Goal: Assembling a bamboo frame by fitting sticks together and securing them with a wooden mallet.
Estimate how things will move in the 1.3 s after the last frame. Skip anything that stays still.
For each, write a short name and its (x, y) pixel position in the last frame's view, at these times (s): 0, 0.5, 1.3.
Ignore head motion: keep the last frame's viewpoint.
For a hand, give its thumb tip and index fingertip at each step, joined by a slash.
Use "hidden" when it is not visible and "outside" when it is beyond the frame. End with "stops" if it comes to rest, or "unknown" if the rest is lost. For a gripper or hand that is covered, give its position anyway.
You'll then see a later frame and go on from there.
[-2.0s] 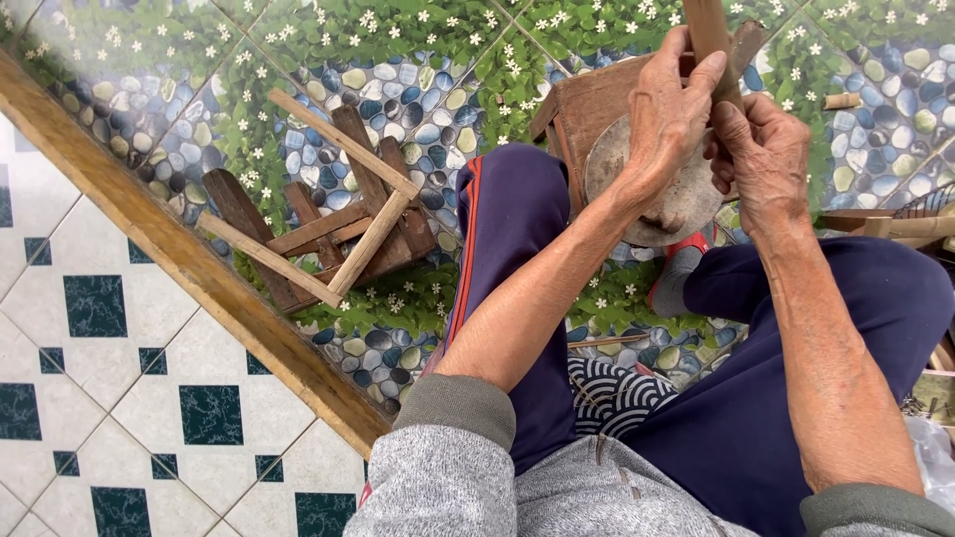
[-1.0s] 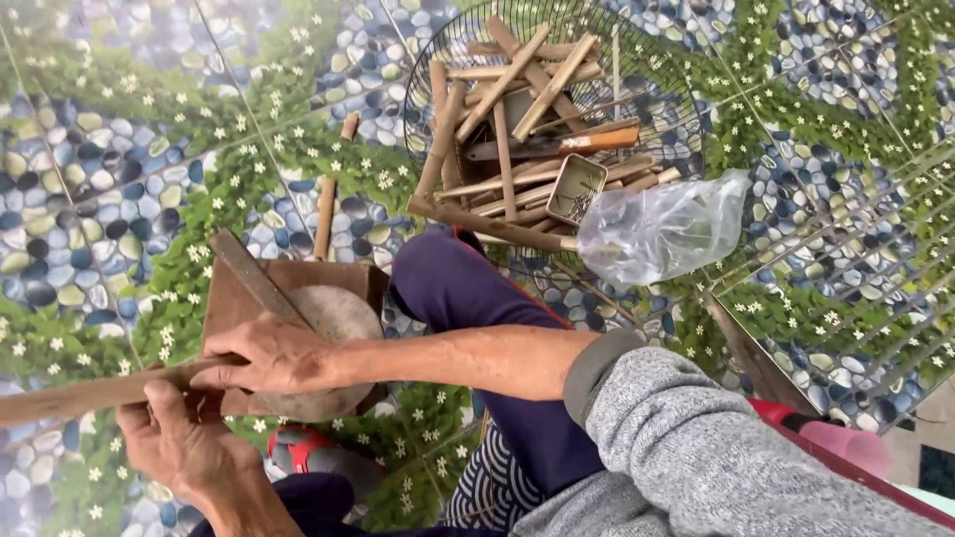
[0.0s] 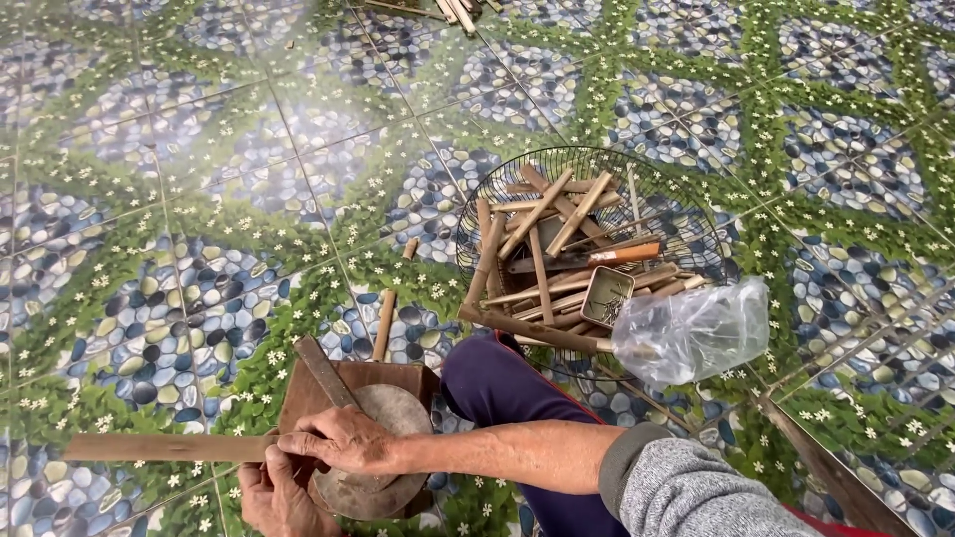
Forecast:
flat bamboo stick: (187, 447) (186, 440) (190, 426)
left hand: (270, 445)/(275, 439) (276, 438)/(279, 430) (286, 432)/(284, 423)

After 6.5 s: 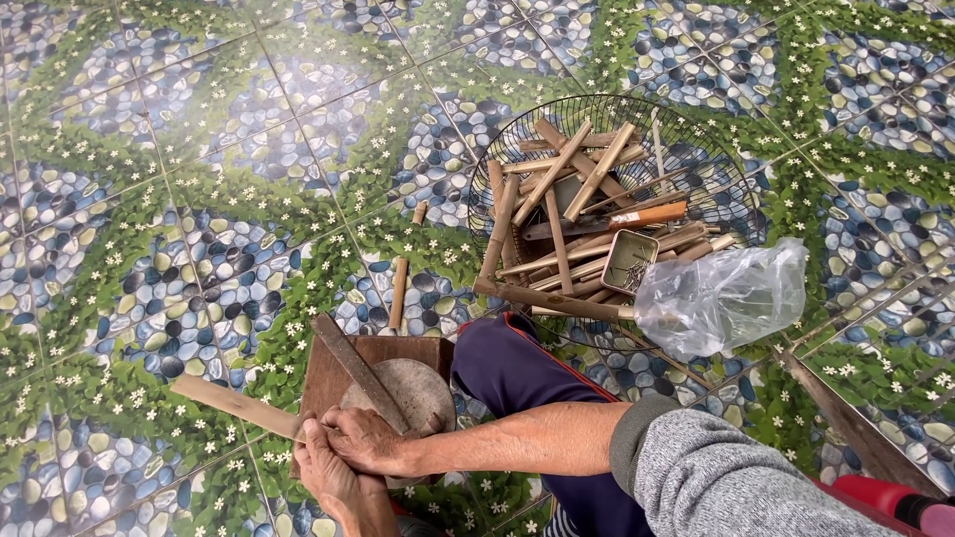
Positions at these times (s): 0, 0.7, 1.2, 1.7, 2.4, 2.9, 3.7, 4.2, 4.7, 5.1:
flat bamboo stick: (257, 412) (203, 369) (171, 433) (204, 467) (188, 464) (248, 436) (289, 447) (292, 441) (291, 430) (279, 432)
right hand: (310, 431)/(331, 446) (294, 403)/(300, 409) (281, 433)/(311, 453) (279, 457)/(293, 455) (277, 486)/(303, 474) (295, 457)/(307, 451) (296, 441)/(318, 430) (300, 441)/(309, 434) (308, 439)/(311, 430) (301, 448)/(299, 442)

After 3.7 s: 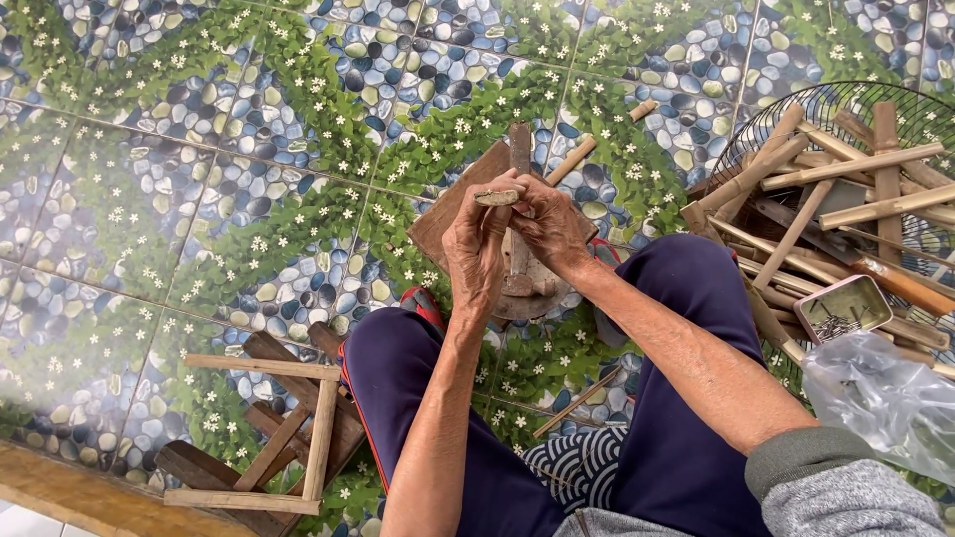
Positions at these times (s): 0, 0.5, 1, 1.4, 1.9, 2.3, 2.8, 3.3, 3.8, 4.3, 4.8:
flat bamboo stick: (497, 201) (498, 199) (500, 190) (493, 183) (478, 177) (476, 177) (472, 175) (470, 172) stops
left hand: (506, 200)/(519, 197) (506, 201)/(517, 192) (507, 198)/(514, 192) (505, 194)/(517, 180) (499, 195)/(504, 183) stops
right hand: (488, 204)/(507, 210) (487, 207)/(497, 207) (492, 211)/(499, 206) (492, 211)/(489, 206) (483, 217)/(488, 216) (483, 219)/(493, 226) (486, 218)/(498, 232) (489, 226)/(483, 215) (486, 224)/(489, 230) stops

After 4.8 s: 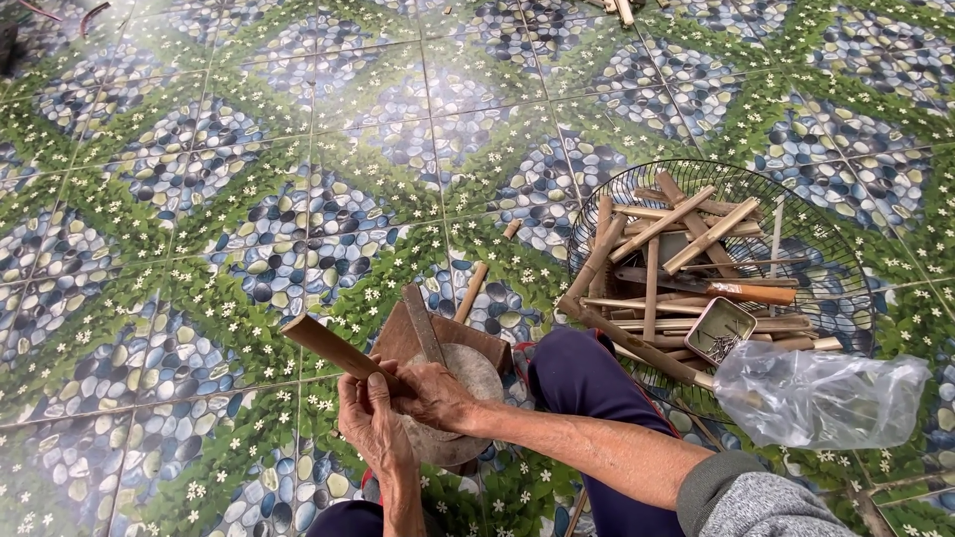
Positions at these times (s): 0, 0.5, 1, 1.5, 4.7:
flat bamboo stick: (345, 355) (348, 359) (341, 360) (316, 377) (378, 331)
left hand: (372, 375)/(375, 362) (373, 375)/(374, 364) (369, 375)/(369, 366) (351, 381)/(344, 374) (410, 345)/(406, 334)
right hand: (384, 396)/(391, 400) (386, 401)/(393, 402) (383, 402)/(376, 389) (379, 407)/(374, 391) (395, 375)/(382, 346)

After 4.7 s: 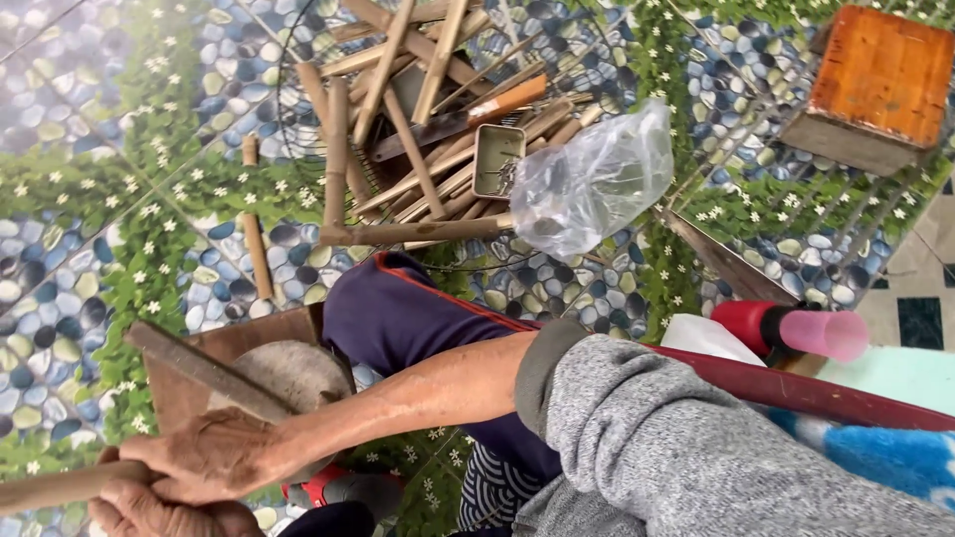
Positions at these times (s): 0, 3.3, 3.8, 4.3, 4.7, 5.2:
flat bamboo stick: (60, 486) (862, 225) (861, 229) (825, 210) (591, 15) (57, 533)
right hand: (145, 500)/(115, 466) (874, 206)/(843, 239) (874, 208)/(855, 240) (828, 184)/(819, 230) (611, 50)/(599, 30) outside/(124, 508)

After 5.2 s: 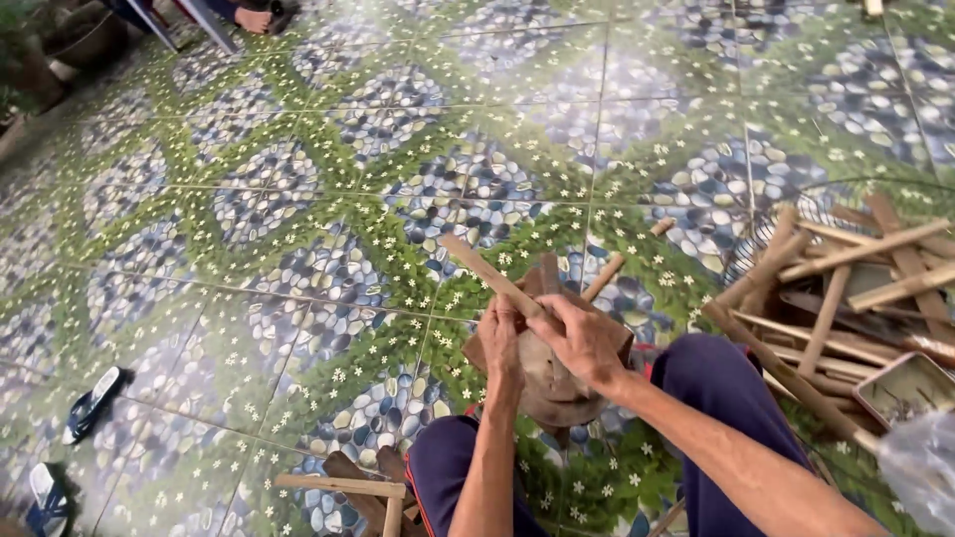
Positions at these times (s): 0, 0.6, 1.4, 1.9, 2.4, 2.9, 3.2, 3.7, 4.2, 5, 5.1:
flat bamboo stick: (507, 289) (509, 273) (487, 311) (500, 311) (493, 316) (489, 310) (493, 296) (496, 284) stops
left hand: (500, 294)/(523, 294) (522, 293)/(535, 294) (459, 294)/(460, 294) (479, 292)/(488, 299) (453, 299)/(476, 304) (467, 298)/(484, 301) (493, 297)/(504, 295) (515, 295)/(523, 292) (527, 295)/(529, 292) stops
right hand: (531, 318)/(533, 309) (527, 307)/(531, 294) (523, 341)/(528, 343) (518, 328)/(524, 339) (513, 340)/(522, 346) (503, 337)/(513, 343) (505, 327)/(518, 337) (516, 312)/(509, 323) (518, 310)/(518, 326) (516, 313)/(510, 318) (516, 312)/(515, 326)

